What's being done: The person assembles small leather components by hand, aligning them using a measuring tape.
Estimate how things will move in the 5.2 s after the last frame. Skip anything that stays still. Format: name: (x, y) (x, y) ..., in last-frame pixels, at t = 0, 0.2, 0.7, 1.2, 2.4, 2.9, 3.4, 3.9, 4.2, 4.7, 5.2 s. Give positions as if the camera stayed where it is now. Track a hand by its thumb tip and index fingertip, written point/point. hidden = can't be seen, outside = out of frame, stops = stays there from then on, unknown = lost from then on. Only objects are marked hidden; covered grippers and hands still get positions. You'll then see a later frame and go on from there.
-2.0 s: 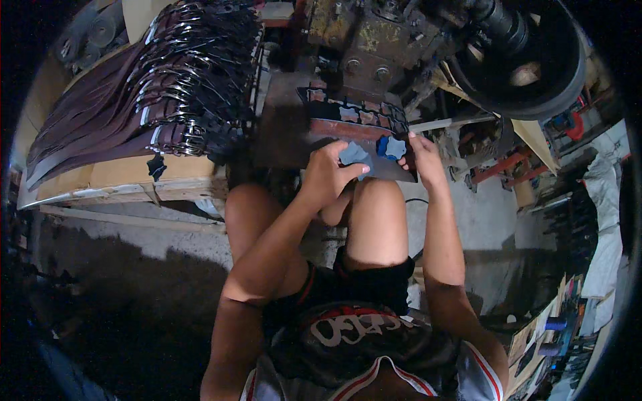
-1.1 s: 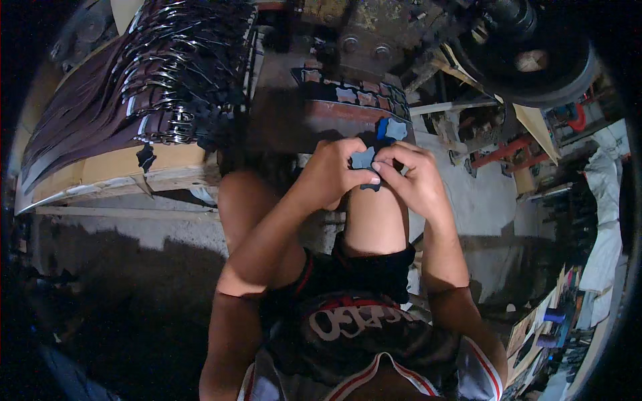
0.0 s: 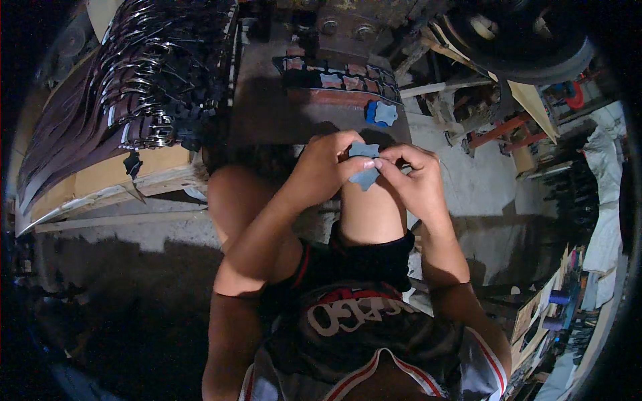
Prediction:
small gray-black hide-shaped leather cutouts: (364, 163) (361, 158) (363, 164) (363, 163) (363, 172) (368, 175) (361, 171) (365, 181) (367, 182) (408, 191) (399, 176)
left hand: (368, 165)/(360, 155) (366, 155)/(359, 145) (366, 162)/(360, 153) (367, 161)/(359, 154) (367, 170)/(358, 165) (370, 176)/(361, 166) (364, 169)/(355, 158) (371, 182)/(361, 170) (366, 180)/(362, 169) (394, 218)/(398, 209) (383, 207)/(385, 202)
right hand: (381, 162)/(384, 158) (379, 165)/(381, 160) (378, 165)/(383, 164) (395, 160)/(392, 159) (388, 177)/(385, 176) (384, 180)/(389, 171) (398, 174)/(397, 168) (390, 192)/(388, 185) (392, 184)/(398, 176) (421, 172)/(417, 174) (402, 191)/(398, 159)

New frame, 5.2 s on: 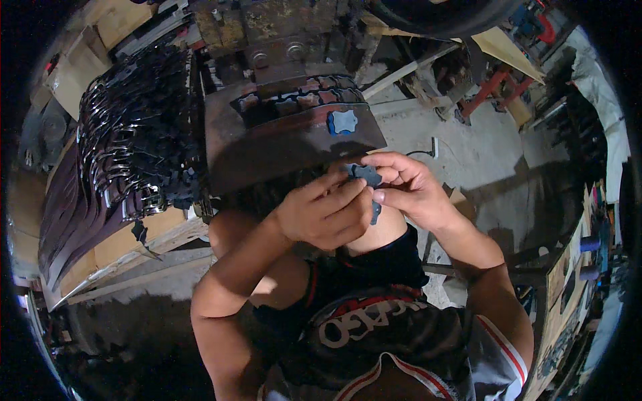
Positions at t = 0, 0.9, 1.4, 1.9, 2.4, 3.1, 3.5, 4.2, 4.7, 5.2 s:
small gray-black hide-shaped leather cutouts: (368, 182) (344, 166) (323, 167) (326, 168) (330, 174) (335, 176) (335, 174) (330, 175) (336, 174) (346, 177)
left hand: (360, 217)/(361, 211) (331, 173)/(334, 165) (327, 173)/(317, 171) (327, 175)/(313, 175) (333, 180)/(322, 177) (338, 181)/(332, 184) (340, 179)/(332, 186) (338, 182)/(329, 189) (340, 177)/(331, 182) (351, 184)/(338, 185)
right hand: (376, 196)/(363, 166) (353, 176)/(353, 155) (339, 176)/(337, 162) (340, 178)/(339, 166) (345, 171)/(341, 174) (353, 167)/(352, 165) (353, 166)/(354, 161) (350, 175)/(349, 166) (349, 174)/(354, 164) (360, 173)/(365, 165)

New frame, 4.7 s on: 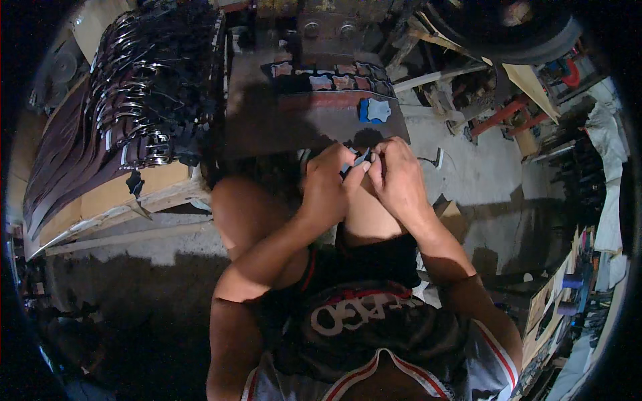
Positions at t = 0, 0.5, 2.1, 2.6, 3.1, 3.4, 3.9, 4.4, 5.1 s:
small gray-black hide-shaped leather cutouts: (359, 160) (368, 166) (377, 178) (378, 185) (429, 170) hidden hidden hidden hidden
blue cutting die: (374, 110) (374, 110) (374, 110) (374, 110) (374, 110) (374, 110) (374, 110) (378, 117) (465, 147)
left hand: (363, 163)/(354, 167) (373, 173)/(359, 171) (377, 189)/(372, 183) (381, 195)/(376, 189) (387, 184)/(389, 155) (457, 223)/(439, 223) (437, 273)/(436, 252) (377, 118)/(366, 94) (413, 153)/(419, 146)
right hand: (371, 163)/(379, 154) (382, 164)/(388, 157) (396, 178)/(391, 176) (391, 179)/(389, 180) (436, 165)/(430, 165) (400, 198)/(403, 204) (394, 137)/(411, 110) (375, 127)/(381, 98) (462, 152)/(471, 140)

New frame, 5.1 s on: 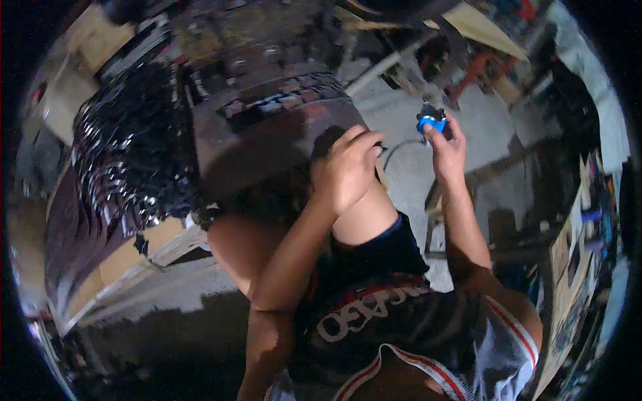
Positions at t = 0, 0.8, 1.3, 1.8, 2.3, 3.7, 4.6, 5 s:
blue cutting die: (431, 120) (450, 178) (426, 180) (420, 149) (314, 109) (300, 100) (265, 109) (260, 110)
left hand: (373, 147)/(376, 138) (300, 111)/(304, 99) (123, 263)/(108, 226) (169, 227)/(163, 208) (231, 126)/(223, 123) (251, 126)/(248, 117) (250, 128)/(240, 118) (250, 129)/(240, 119)
right hand: (426, 127)/(434, 112) (451, 179)/(453, 172) (423, 180)/(425, 171) (417, 153)/(422, 138) (321, 121)/(316, 87) (301, 109)/(305, 71) (276, 118)/(265, 98) (270, 118)/(264, 100)

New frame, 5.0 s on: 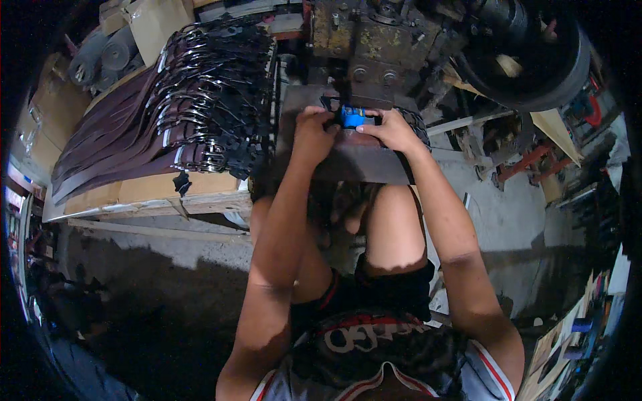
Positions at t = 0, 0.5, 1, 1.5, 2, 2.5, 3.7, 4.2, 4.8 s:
right hand: (359, 129)/(359, 111) (360, 131)/(358, 115) (353, 133)/(356, 115) (376, 131)/(375, 116) (394, 124)/(391, 112) (369, 132)/(372, 112) (394, 131)/(401, 114) (419, 118)/(422, 113) (426, 118)/(428, 113)

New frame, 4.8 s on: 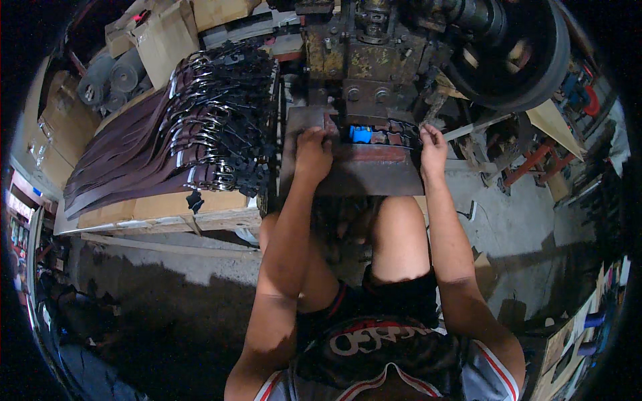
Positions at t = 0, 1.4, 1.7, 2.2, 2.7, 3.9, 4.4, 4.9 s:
blue cutting die: (360, 134) (363, 135) (392, 125) (424, 134) (461, 211) (432, 216) (432, 215) (430, 221)
left hand: (327, 143)/(324, 133) (338, 149)/(343, 140) (341, 147)/(345, 138) (351, 149)/(347, 134) (351, 146)/(347, 128) (425, 233)/(427, 208) (422, 224)/(421, 208) (417, 228)/(423, 217)
right hand: (423, 130)/(424, 125) (371, 140)/(373, 113) (388, 130)/(391, 115) (433, 136)/(419, 134) (474, 215)/(455, 208) (448, 222)/(433, 223) (442, 217)/(428, 214) (436, 221)/(424, 217)

